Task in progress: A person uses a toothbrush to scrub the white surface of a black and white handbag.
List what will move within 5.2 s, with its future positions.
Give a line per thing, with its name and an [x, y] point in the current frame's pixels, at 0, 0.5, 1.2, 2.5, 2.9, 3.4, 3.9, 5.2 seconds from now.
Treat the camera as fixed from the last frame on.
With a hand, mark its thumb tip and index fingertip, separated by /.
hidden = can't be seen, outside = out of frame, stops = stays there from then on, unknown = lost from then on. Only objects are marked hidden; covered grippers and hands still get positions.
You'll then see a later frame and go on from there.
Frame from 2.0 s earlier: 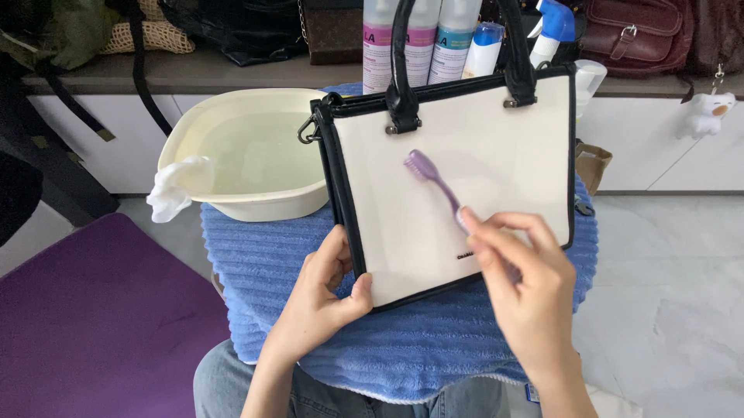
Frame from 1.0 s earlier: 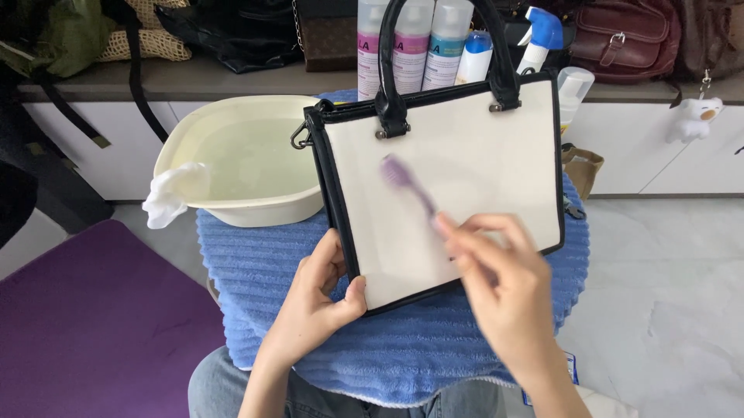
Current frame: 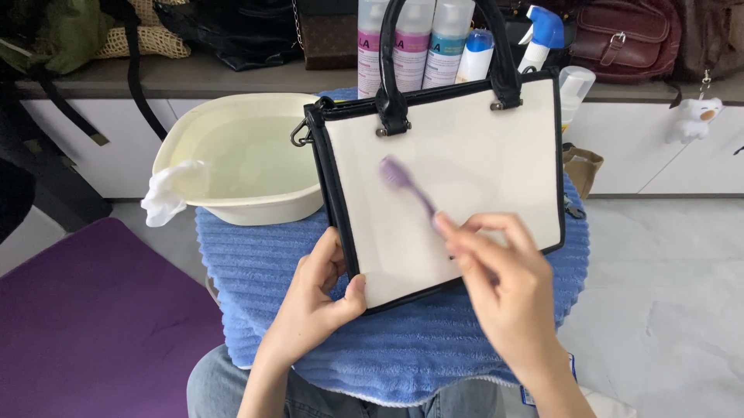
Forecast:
purple toothbrush: [429, 207] [424, 218] [425, 251] [414, 248] [424, 233] [405, 273] [406, 275] [410, 265]
black and white handbag: [442, 189] [442, 189] [443, 191] [440, 170] [447, 173] [440, 175] stops
left hand: [364, 277]/[348, 273] [364, 277]/[355, 269] [365, 276]/[358, 268] [360, 262]/[356, 255] [363, 259]/[355, 258] [361, 260]/[358, 250] [363, 262]/[351, 261] [362, 265]/[354, 258]
right hand: [465, 246]/[444, 219] [467, 253]/[445, 228] [456, 275]/[439, 254] [437, 285]/[424, 254] [447, 269]/[430, 234] [432, 300]/[418, 275] [443, 305]/[425, 274] [443, 301]/[431, 269]

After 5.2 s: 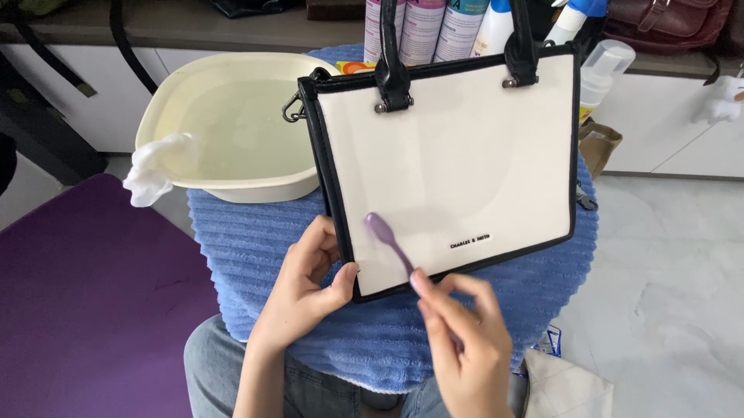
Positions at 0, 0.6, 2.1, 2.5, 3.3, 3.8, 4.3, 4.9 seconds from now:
purple toothbrush: [407, 265] [443, 242] [429, 234] [396, 243] [387, 261] [383, 246] [387, 273] [418, 303]
right hand: [438, 302]/[428, 273] [454, 287]/[449, 259] [444, 282]/[438, 251] [420, 285]/[408, 257] [412, 305]/[397, 275] [408, 292]/[393, 262] [412, 317]/[398, 286] [435, 341]/[429, 314]

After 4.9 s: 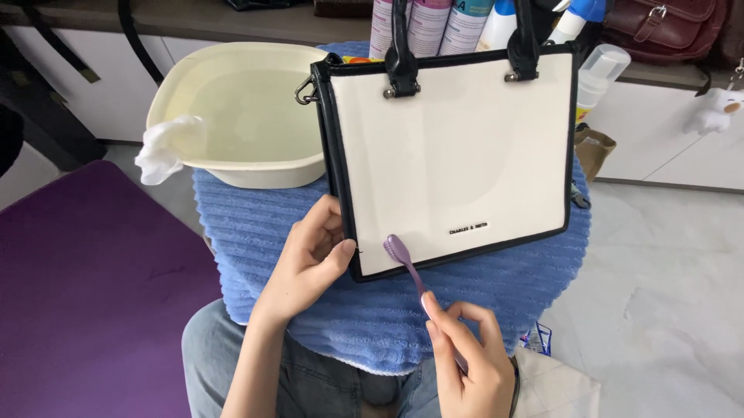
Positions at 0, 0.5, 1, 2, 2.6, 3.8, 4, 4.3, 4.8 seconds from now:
purple toothbrush: [418, 286] [417, 286] [417, 285] [441, 248] [404, 289] [402, 294] [430, 274] [426, 281] [410, 305]
left hand: [354, 238]/[352, 235] [348, 242]/[342, 240] [347, 243]/[336, 242] [355, 238]/[349, 237] stops
right hand: [435, 323]/[429, 296] [431, 323]/[426, 295] [433, 327]/[426, 298] [444, 294]/[438, 271] [429, 322]/[413, 296] [437, 322]/[419, 297] [453, 316]/[440, 288] [446, 321]/[434, 294] [440, 334]/[430, 309]

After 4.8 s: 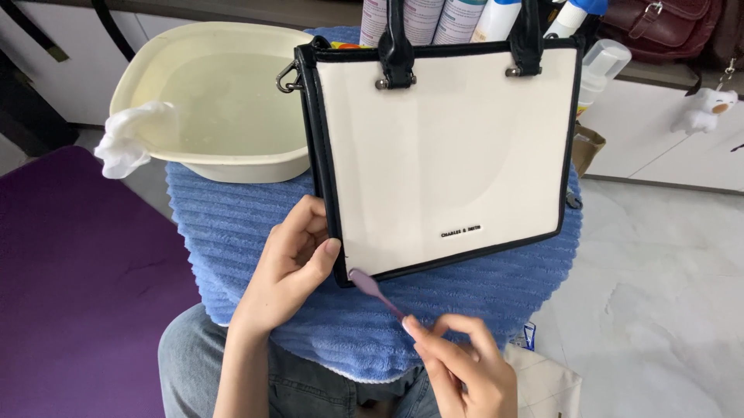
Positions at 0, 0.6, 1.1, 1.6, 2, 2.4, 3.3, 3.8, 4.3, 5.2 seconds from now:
purple toothbrush: [396, 312] [456, 280] [417, 302] [453, 276] [451, 275] [444, 281] [433, 247] [435, 236] [423, 246] [512, 213]
left hand: [338, 238]/[337, 239] [339, 238]/[334, 240] [340, 237]/[336, 239] [341, 238]/[336, 241] [341, 238]/[337, 242] [341, 240]/[338, 242] [342, 242]/[334, 243] [342, 242]/[334, 245] [342, 241]/[332, 245] [328, 245]/[315, 241]
right hand: [428, 343]/[417, 317] [471, 325]/[464, 298] [453, 335]/[441, 310] [465, 320]/[461, 294] [461, 321]/[460, 293] [460, 323]/[453, 297] [456, 286]/[449, 261] [458, 280]/[448, 254] [459, 282]/[446, 255] [517, 252]/[517, 225]

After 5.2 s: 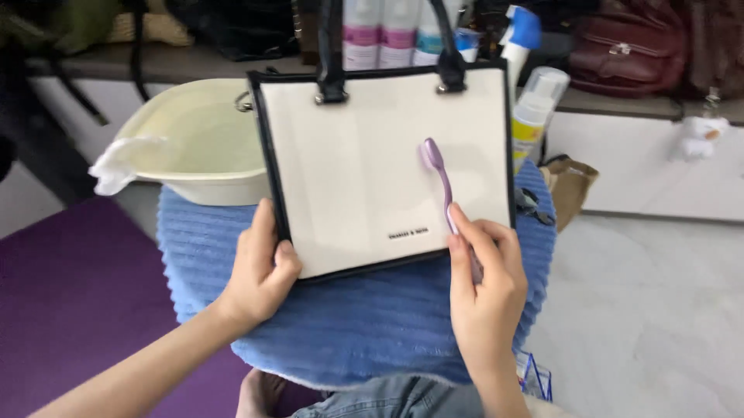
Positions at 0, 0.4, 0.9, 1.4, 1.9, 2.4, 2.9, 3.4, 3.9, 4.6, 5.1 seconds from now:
purple toothbrush: [448, 197] [454, 190] [460, 183] [412, 193] [435, 195] [494, 157] [448, 159] [390, 164] [453, 128] [513, 154] [485, 200]
black and white handbag: [389, 171] [386, 166] [382, 169] [376, 151] [378, 150] [376, 157] [383, 157] [385, 156] [385, 157] [384, 154] [387, 164]
left hand: [285, 239]/[275, 236] [289, 236]/[275, 237] [292, 234]/[287, 228] [307, 208]/[293, 234] [305, 210]/[308, 196] [315, 229]/[305, 242] [319, 233]/[299, 250] [319, 231]/[304, 246] [319, 230]/[311, 244] [317, 226]/[313, 239] [320, 235]/[318, 240]
right hand: [456, 235]/[454, 209] [463, 232]/[460, 203] [472, 221]/[467, 191] [437, 230]/[425, 201] [463, 227]/[456, 204] [498, 200]/[494, 176] [461, 203]/[447, 171] [430, 199]/[409, 163] [461, 171]/[457, 144] [514, 189]/[516, 170] [493, 237]/[492, 213]

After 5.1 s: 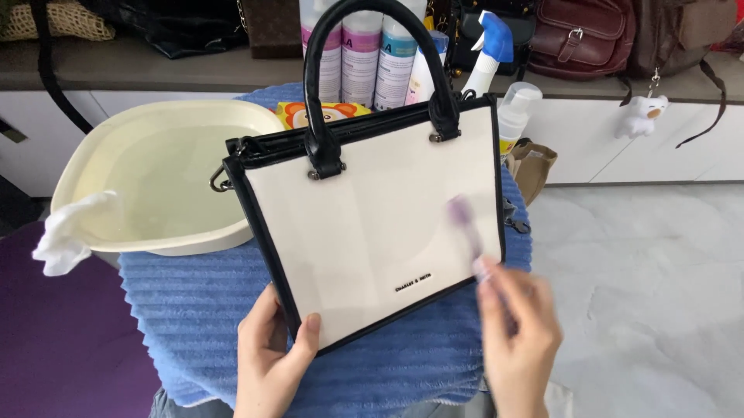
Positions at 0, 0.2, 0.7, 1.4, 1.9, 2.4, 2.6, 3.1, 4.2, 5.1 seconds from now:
purple toothbrush: [475, 251] [464, 275] [495, 270] [447, 299] [487, 267] [513, 260] [466, 287] [492, 238] [425, 288] [404, 315]
black and white handbag: [374, 222] [373, 219] [370, 215] [367, 213] [370, 215] [367, 212] [365, 213] [364, 210] stops
left hand: [315, 311]/[312, 313] [316, 313]/[308, 317] [316, 311]/[313, 304] [313, 310]/[306, 312] [315, 310]/[309, 311] [316, 311]/[313, 299] [315, 312]/[308, 309] [314, 313]/[312, 293] [310, 312]/[301, 315] [309, 308]/[300, 310]
right hand: [485, 289]/[483, 265] [485, 309]/[481, 284] [500, 314]/[499, 286] [471, 332]/[465, 306] [497, 306]/[500, 280] [515, 302]/[516, 279] [489, 317]/[486, 294] [504, 272]/[501, 250] [456, 320]/[446, 295] [440, 344]/[429, 315]

